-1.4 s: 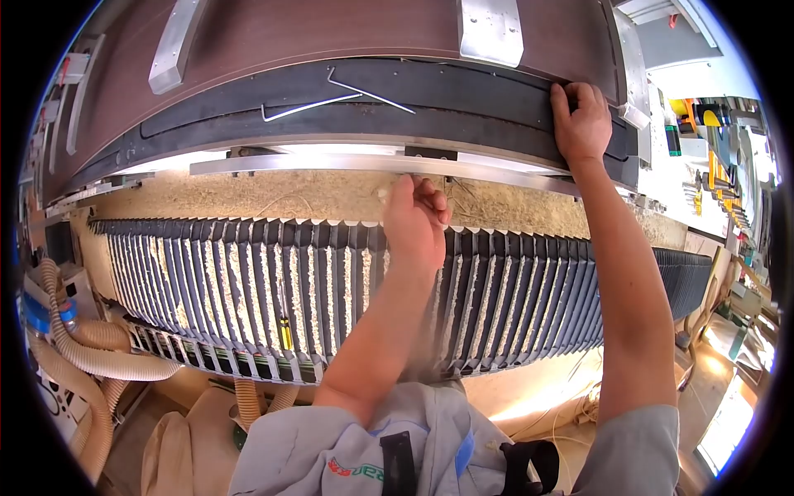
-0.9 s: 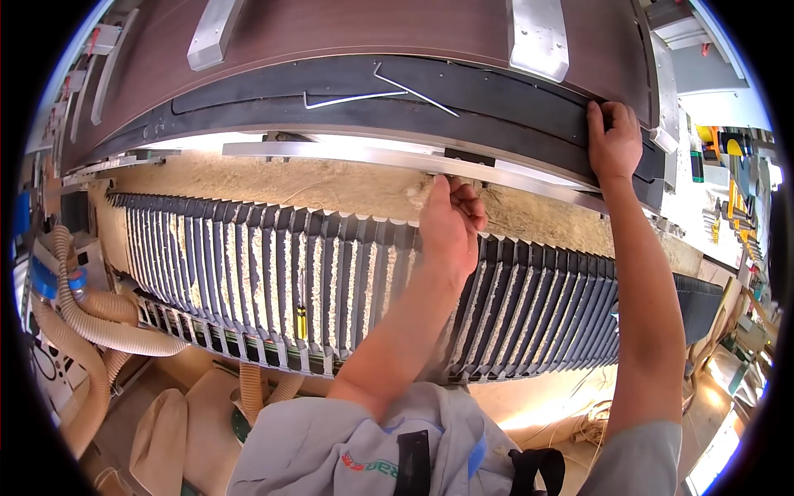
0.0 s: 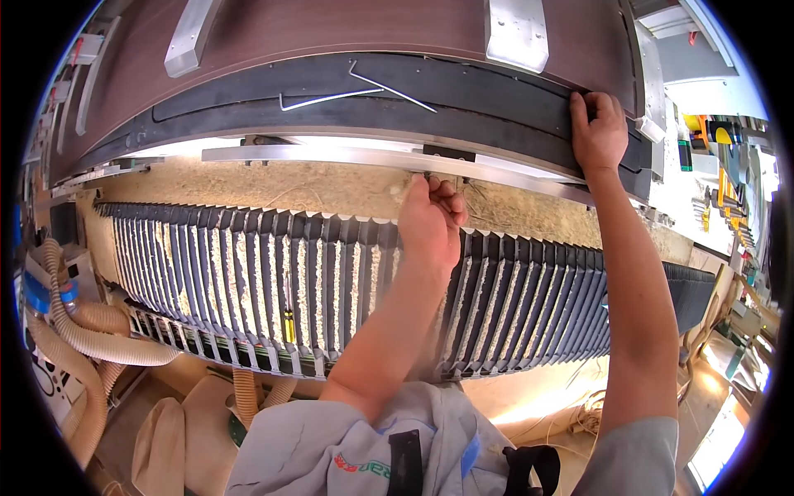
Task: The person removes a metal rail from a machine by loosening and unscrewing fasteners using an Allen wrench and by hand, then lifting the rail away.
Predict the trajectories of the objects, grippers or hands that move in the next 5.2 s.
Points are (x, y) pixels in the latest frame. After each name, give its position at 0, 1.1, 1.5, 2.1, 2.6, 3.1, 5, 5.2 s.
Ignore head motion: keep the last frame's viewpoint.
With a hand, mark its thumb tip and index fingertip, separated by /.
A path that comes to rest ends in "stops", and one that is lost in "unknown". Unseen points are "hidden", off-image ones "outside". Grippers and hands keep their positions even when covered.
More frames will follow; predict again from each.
left hand: (417, 178)/(434, 183) (416, 178)/(435, 184) (415, 177)/(434, 184) (464, 110)/(457, 106) (469, 197)/(461, 195) (466, 182)/(476, 188) unknown

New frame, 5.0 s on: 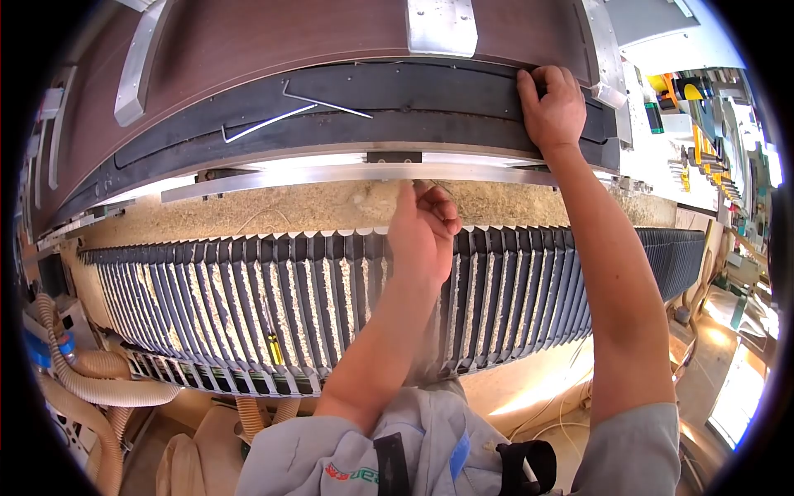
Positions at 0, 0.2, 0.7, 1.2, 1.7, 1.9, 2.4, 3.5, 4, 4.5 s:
long aluminum rail: (380, 171) (380, 171) (380, 171) (380, 171) (380, 171) (380, 171) (380, 171) (425, 198) (435, 188) (501, 246)
right hand: (524, 73)/(535, 81) (523, 73)/(535, 80) (524, 73)/(535, 81) (524, 74)/(536, 81) (525, 74)/(536, 81) (525, 73)/(537, 80) (526, 73)/(537, 80) (581, 157)/(568, 164) (594, 159)/(583, 160) (654, 162)/(636, 157)

